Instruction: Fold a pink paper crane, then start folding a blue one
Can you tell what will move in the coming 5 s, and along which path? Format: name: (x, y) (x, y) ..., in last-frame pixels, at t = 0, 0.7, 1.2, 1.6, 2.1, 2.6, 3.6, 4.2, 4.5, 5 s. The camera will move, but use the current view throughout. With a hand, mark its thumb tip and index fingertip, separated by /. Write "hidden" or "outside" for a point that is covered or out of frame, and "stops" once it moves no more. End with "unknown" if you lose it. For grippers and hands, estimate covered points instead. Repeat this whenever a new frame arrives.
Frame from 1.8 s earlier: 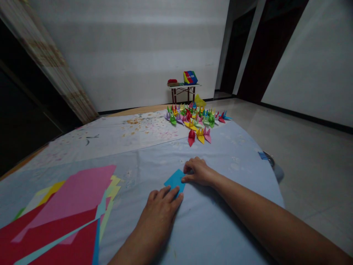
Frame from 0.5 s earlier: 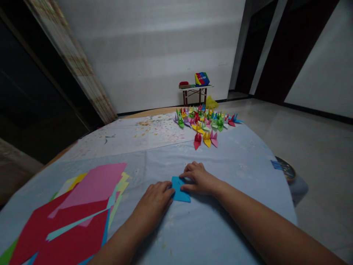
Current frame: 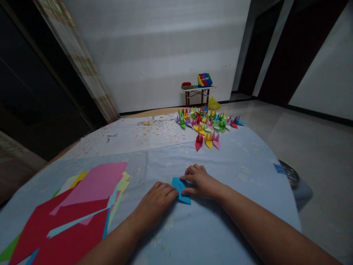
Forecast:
left hand: (173, 202)/(181, 198) (176, 185)/(178, 187) (176, 184)/(179, 187) (178, 182)/(182, 182) (179, 185)/(180, 187) (179, 183)/(178, 186) (179, 182)/(179, 184) (178, 183)/(179, 181) (183, 208)/(186, 191) (180, 210)/(186, 190)
right hand: (183, 195)/(180, 181) (184, 187)/(183, 180) (185, 186)/(184, 181) (188, 184)/(189, 178) (187, 185)/(186, 181) (187, 186)/(186, 182) (184, 192)/(186, 184) (184, 191)/(186, 183) (184, 191)/(186, 183) (190, 185)/(186, 181)

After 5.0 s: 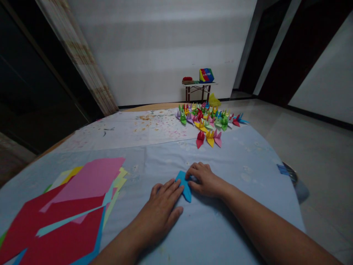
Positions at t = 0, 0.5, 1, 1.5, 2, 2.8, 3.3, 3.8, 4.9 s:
left hand: (181, 210)/(187, 189) (180, 205)/(187, 189) (175, 213)/(187, 196) (175, 211)/(189, 195) (176, 210)/(189, 195) (178, 216)/(192, 198) (178, 216)/(192, 200) (177, 218)/(194, 204) (179, 214)/(191, 203)

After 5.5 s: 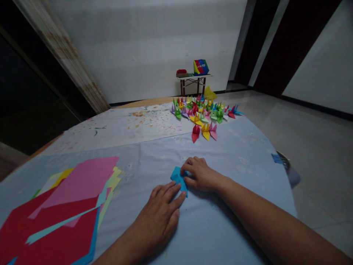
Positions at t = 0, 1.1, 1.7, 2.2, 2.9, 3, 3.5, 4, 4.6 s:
left hand: (174, 211)/(188, 196) (171, 210)/(187, 194) (171, 211)/(185, 193) (174, 205)/(179, 184) (170, 206)/(181, 185) (169, 206)/(180, 186) (170, 210)/(183, 189) (172, 213)/(186, 191) (169, 201)/(182, 188)

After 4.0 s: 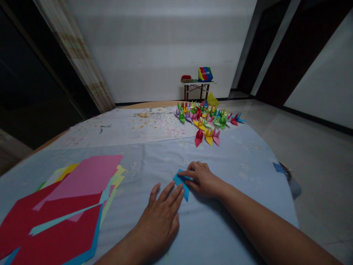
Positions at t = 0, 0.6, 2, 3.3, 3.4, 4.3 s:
folded blue origami paper: (181, 183) (183, 184) (183, 183) (177, 175) (178, 177) (180, 183)
left hand: (174, 215)/(189, 193) (171, 202)/(185, 190) (172, 201)/(184, 191) (178, 177)/(177, 173) (178, 176)/(178, 173) (180, 177)/(180, 176)
right hand: (186, 183)/(178, 175) (187, 184)/(180, 174) (187, 176)/(184, 172) (183, 172)/(181, 167) (183, 172)/(182, 168) (182, 176)/(182, 175)

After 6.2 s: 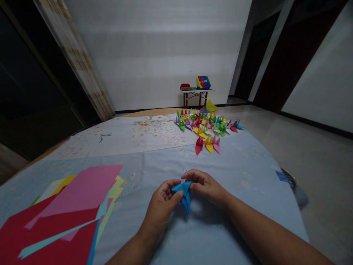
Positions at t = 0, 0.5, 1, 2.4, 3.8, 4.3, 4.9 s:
left hand: (184, 192)/(180, 183) (183, 191)/(182, 185) (182, 190)/(183, 188) (182, 187)/(184, 191) (176, 181)/(178, 185) (175, 181)/(178, 177) (184, 192)/(183, 184)
right hand: (188, 186)/(183, 181) (187, 188)/(186, 184) (188, 188)/(187, 186) (188, 188)/(187, 188) (188, 181)/(186, 188) (186, 185)/(182, 180) (184, 181)/(185, 188)

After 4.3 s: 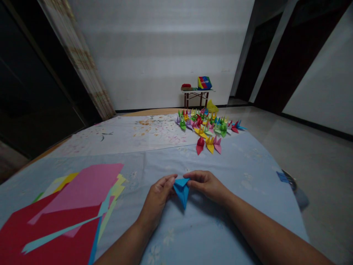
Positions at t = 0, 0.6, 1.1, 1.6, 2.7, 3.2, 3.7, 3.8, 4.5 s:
folded blue origami paper: (182, 191) (182, 194) (184, 188) (180, 193) (176, 189) (177, 187) (173, 186) (175, 186) (182, 188)
left hand: (176, 180)/(179, 176) (186, 191)/(184, 183) (181, 185)/(182, 179) (175, 180)/(176, 185) (170, 179)/(171, 184) (171, 179)/(172, 180) (169, 180)/(169, 177) (170, 180)/(170, 176) (174, 182)/(178, 179)
right hand: (188, 184)/(183, 179) (186, 180)/(186, 187) (190, 173)/(190, 180) (189, 189)/(185, 181) (186, 194)/(181, 187) (186, 195)/(181, 191) (183, 193)/(178, 191) (184, 193)/(180, 191) (188, 194)/(194, 194)

